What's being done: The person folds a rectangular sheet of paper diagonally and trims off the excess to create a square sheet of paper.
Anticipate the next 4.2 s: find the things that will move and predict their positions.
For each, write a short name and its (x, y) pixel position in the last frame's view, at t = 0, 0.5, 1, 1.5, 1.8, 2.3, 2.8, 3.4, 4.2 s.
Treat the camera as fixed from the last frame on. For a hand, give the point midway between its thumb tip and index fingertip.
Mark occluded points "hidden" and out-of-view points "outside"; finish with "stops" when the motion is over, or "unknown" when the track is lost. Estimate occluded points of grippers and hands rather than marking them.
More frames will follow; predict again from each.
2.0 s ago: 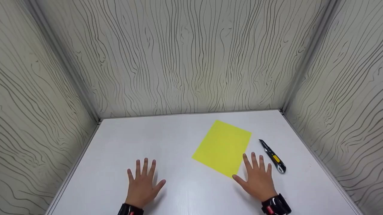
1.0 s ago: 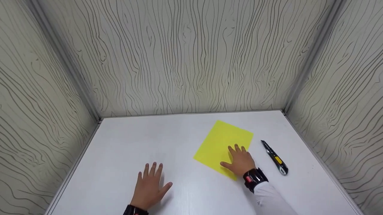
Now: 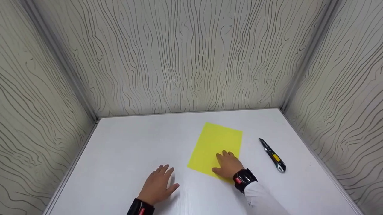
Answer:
yellow sheet of paper: (217, 150) (210, 157) (205, 166) (203, 174) stops
left hand: (180, 182) (188, 183) (200, 186) (208, 192) unknown
right hand: (220, 167) (216, 176) (216, 186) (220, 195) (222, 198) (217, 195) (217, 198) (216, 198) (217, 195)

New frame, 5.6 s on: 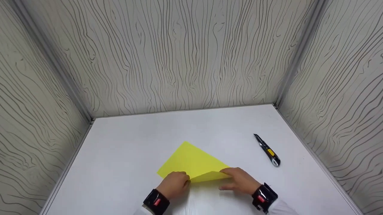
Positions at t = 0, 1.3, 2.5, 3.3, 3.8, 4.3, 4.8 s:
left hand: (192, 188) (198, 171) (210, 183) stops
right hand: (223, 187) (227, 170) (224, 167) (223, 167) (213, 174) (209, 185) (210, 186)

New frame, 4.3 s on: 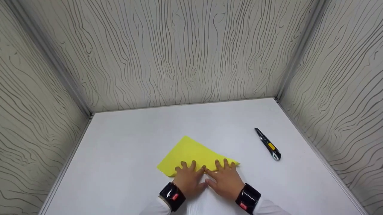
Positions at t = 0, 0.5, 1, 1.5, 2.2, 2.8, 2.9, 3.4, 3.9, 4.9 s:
left hand: (211, 179) (212, 179) (206, 172) (203, 173) (210, 183) (210, 185) (210, 186) (210, 186) (199, 190) (197, 193)
right hand: (210, 180) (211, 180) (210, 182) (211, 182) (211, 182) (217, 182) (220, 181) (222, 180) stops

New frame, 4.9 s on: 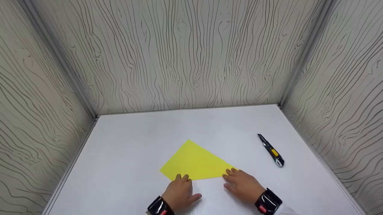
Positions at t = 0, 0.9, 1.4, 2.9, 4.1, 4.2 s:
yellow sheet of paper: (196, 163) (196, 163) (195, 163) (200, 160) (204, 165) (204, 165)
left hand: (199, 197) (200, 197) (199, 196) (196, 183) (199, 175) (200, 175)
right hand: (227, 186) (235, 187) (238, 185) (242, 193) (231, 201) (231, 202)

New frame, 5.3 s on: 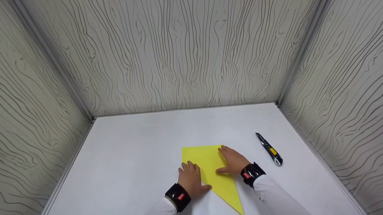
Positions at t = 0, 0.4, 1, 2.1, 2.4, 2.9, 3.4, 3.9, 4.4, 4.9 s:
yellow sheet of paper: (211, 170) (211, 170) (211, 170) (212, 161) (213, 158) (212, 156) (214, 160) (214, 162) (217, 165) (218, 167)
left hand: (207, 180) (208, 181) (208, 181) (191, 158) (195, 156) (194, 157) (192, 159) (191, 160) stops
right hand: (222, 166) (221, 164) (219, 164) (225, 150) (226, 146) (226, 148) (226, 153) stops

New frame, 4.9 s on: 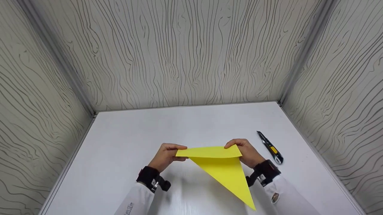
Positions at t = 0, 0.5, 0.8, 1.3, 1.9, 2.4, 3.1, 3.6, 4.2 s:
yellow sheet of paper: (219, 164) (219, 166) (219, 166) (217, 167) (217, 172) (215, 175) stops
left hand: (190, 154) (190, 154) (194, 157) (192, 158) (201, 165) (207, 166) stops
right hand: (230, 151) (234, 152) (228, 155) (228, 156) (226, 161) (223, 163) (220, 167) (212, 166) (215, 165)

